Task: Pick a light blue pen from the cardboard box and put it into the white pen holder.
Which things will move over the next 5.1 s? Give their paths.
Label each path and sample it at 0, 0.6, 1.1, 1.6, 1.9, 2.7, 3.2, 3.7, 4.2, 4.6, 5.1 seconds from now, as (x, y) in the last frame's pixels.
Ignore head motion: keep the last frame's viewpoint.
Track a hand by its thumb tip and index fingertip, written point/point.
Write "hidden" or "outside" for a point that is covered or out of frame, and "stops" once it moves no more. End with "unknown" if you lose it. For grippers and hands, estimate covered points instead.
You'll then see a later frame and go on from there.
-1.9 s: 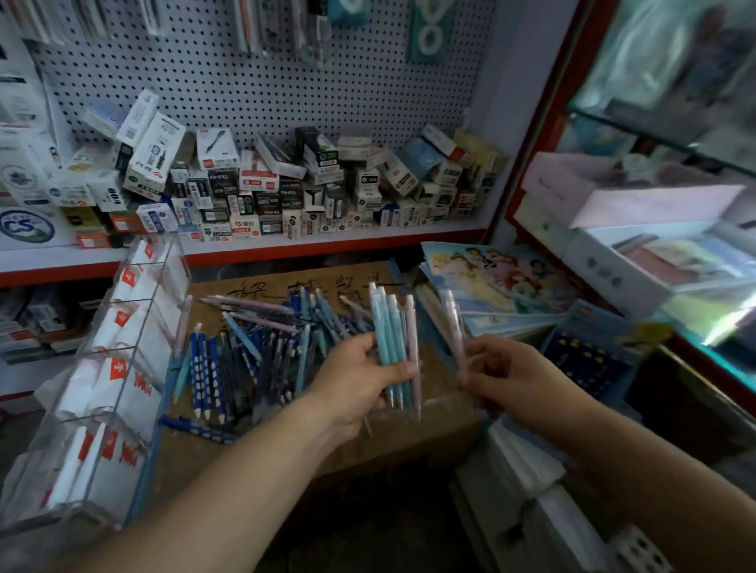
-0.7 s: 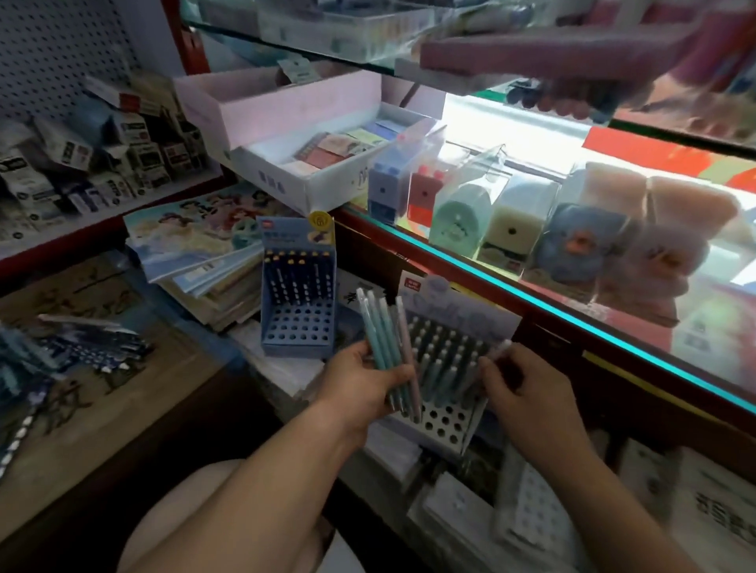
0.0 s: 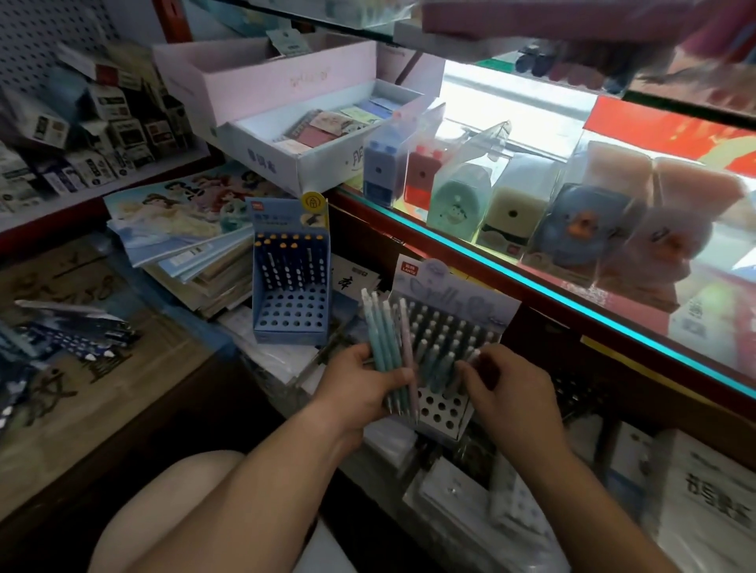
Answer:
bunch of light blue pens: (385, 348) (421, 368) (400, 360) (405, 360) (416, 366) (314, 348) (322, 343) (329, 347) hidden hidden hidden
pale pink pen: (409, 357) (444, 381) (480, 378) (468, 381) (466, 386) hidden hidden hidden hidden hidden hidden
light blue pen: hidden hidden hidden hidden hidden (382, 347) (371, 352) (367, 352) hidden hidden hidden
light blue pen: hidden hidden hidden hidden hidden hidden hidden (333, 347) (386, 340) (387, 352) (379, 358)
light blue pen: hidden hidden hidden hidden hidden hidden hidden (323, 345) (340, 344) (334, 336) (344, 337)
left hand: (411, 377)/(408, 350) (433, 410)/(437, 379) (420, 391)/(416, 362) (426, 387)/(423, 360) (433, 396)/(432, 365) (348, 374)/(338, 351) (354, 370)/(344, 349) (359, 378)/(353, 353) (364, 390)/(363, 356) (355, 372)/(340, 348) (360, 375)/(342, 356)
right hand: (457, 364)/(466, 370) (446, 350)/(447, 345) (485, 366)/(485, 357) (469, 368)/(474, 366) (468, 350)/(478, 347) (386, 331)/(390, 329) (371, 336)/(382, 329) (361, 325)/(376, 327) (399, 303)/(395, 304) (392, 338)/(391, 330) (383, 338)/(395, 337)

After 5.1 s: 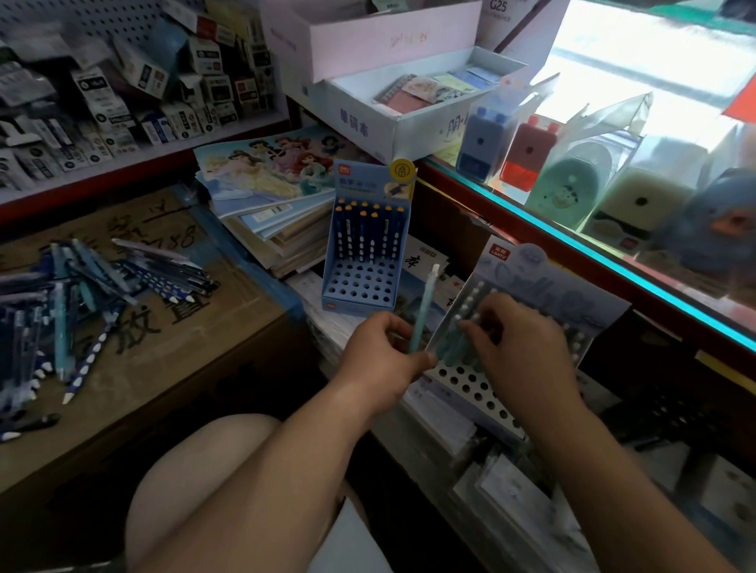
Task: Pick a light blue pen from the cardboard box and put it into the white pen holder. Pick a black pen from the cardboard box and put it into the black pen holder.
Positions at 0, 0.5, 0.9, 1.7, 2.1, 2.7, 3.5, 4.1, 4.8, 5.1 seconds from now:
light blue pen: (423, 314) (430, 314) (475, 332) (482, 341) (484, 343) (474, 349) hidden hidden hidden hidden
left hand: (436, 355)/(418, 334) (436, 355)/(422, 338) (458, 375)/(451, 352) (437, 373)/(424, 344) (438, 371)/(428, 347) (444, 373)/(430, 352) (61, 316)/(42, 301) (49, 351)/(9, 326) (36, 295)/(16, 259) (68, 324)/(87, 309)
right hand: (465, 322)/(477, 322) (460, 324)/(468, 325) (495, 309)/(489, 312) (486, 336)/(486, 323) (484, 340)/(494, 325) (484, 342)/(478, 331) (189, 303)/(184, 293) (174, 285)/(186, 276) (95, 275)/(95, 271) (78, 274)/(74, 265)

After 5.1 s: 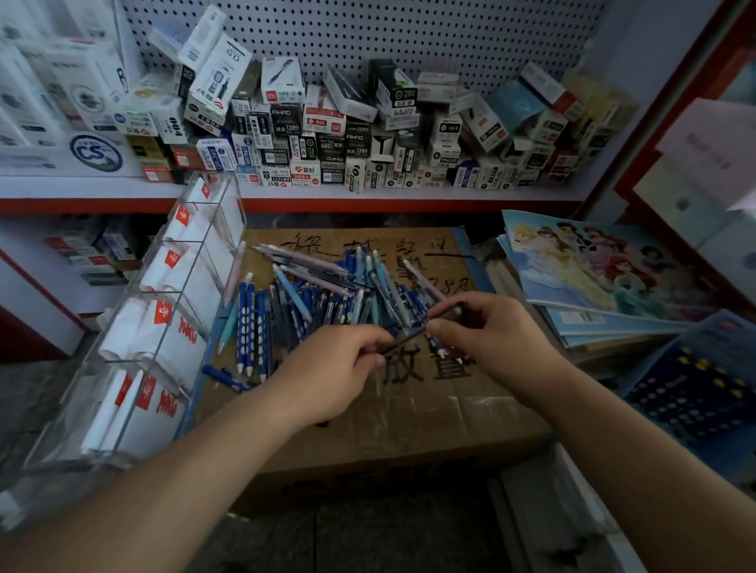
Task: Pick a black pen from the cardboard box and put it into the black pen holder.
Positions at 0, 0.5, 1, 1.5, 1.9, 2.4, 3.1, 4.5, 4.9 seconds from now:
bunch of black pens: hidden hidden hidden (417, 349) (383, 333) (388, 312) (360, 319) (336, 323) (335, 323)
left hand: (385, 354)/(399, 345) (369, 349)/(375, 345) (380, 336)/(381, 335) (409, 383)/(421, 362) (382, 361)/(393, 353) (383, 342)/(397, 340) (363, 359)/(374, 351) (342, 365)/(321, 333) (337, 361)/(319, 332)
right hand: (427, 323)/(427, 312) (450, 357)/(461, 350) (485, 290)/(488, 292) (444, 290)/(440, 294) (462, 356)/(470, 353) (469, 279)/(469, 282) (462, 334)/(468, 333) (395, 331)/(414, 331) (399, 338)/(410, 331)

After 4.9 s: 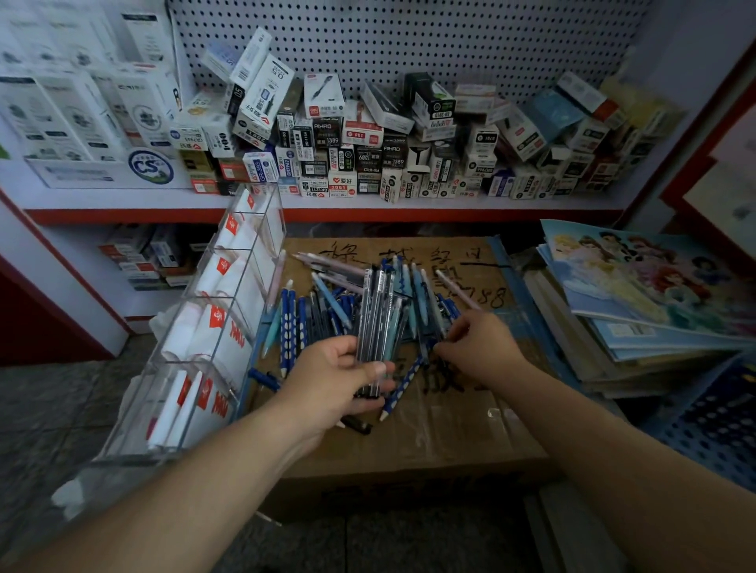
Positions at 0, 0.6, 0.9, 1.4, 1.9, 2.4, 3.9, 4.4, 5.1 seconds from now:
bunch of black pens: (377, 331) (566, 321) outside outside outside outside outside outside hidden
black pen: (435, 317) (705, 330) hidden hidden hidden hidden hidden hidden hidden
left hand: (381, 368)/(360, 339) (573, 387)/(584, 357) outside unknown
right hand: (438, 347)/(449, 340) (674, 372)/(680, 385) unknown

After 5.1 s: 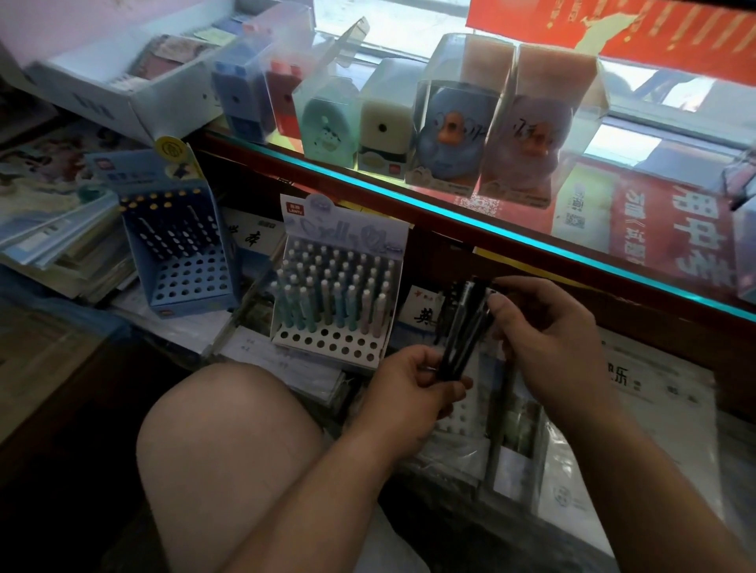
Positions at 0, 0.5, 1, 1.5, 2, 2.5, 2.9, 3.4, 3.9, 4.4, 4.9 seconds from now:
bunch of black pens: (462, 334) (435, 316) (437, 315) (467, 332) hidden hidden hidden hidden hidden hidden hidden
black pen: hidden (441, 309) (444, 311) (476, 330) (484, 321) (504, 303) (491, 335) (479, 339) (477, 336) hidden hidden
black pen: hidden (428, 312) (430, 312) (466, 326) (409, 307) (407, 314) (425, 321) (425, 324) (436, 325) (462, 338) (482, 338)
left hand: (462, 385)/(463, 366) (445, 362)/(446, 352) (447, 362)/(449, 353) (468, 384)/(477, 369) (433, 347)/(436, 338) (427, 354)/(430, 342) (438, 363)/(440, 352) (437, 364)/(442, 351) (439, 366)/(443, 348) (445, 369)/(449, 346) (433, 376)/(430, 364)
right hand: (493, 300)/(494, 283) (500, 315)/(506, 304) (491, 326)/(497, 320) (495, 291)/(492, 284) (525, 290)/(532, 288) (581, 289)/(572, 285) (509, 320)/(508, 306) (484, 332)/(487, 311) (483, 315)/(485, 299) (487, 302)/(500, 291) (490, 321)/(498, 307)

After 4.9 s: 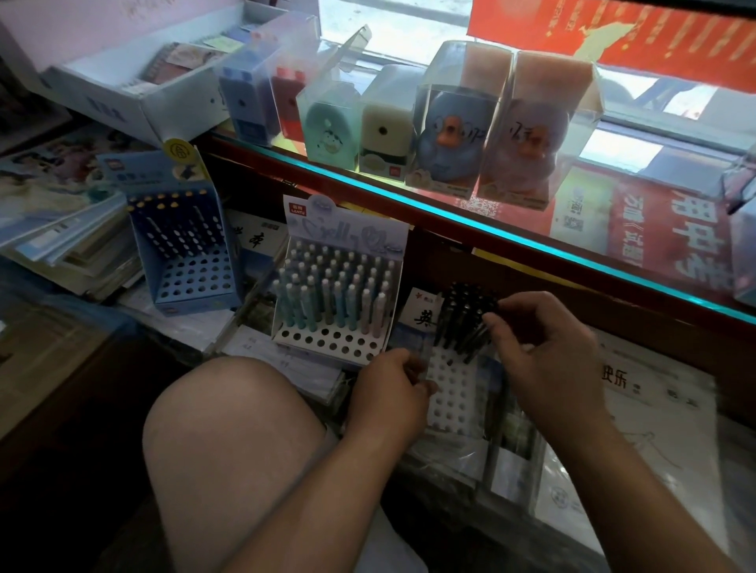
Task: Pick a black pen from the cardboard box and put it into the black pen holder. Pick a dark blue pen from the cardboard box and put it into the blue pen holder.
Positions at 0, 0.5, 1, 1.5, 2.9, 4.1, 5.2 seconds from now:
black pen: (478, 337) (468, 341) (455, 336) hidden hidden hidden hidden
left hand: (431, 375)/(428, 363) (432, 374)/(427, 364) (428, 348)/(422, 336) outside outside outside outside
right hand: (487, 319)/(495, 305) (470, 328)/(474, 317) (460, 330)/(466, 312) (46, 339)/(38, 261) outside outside outside

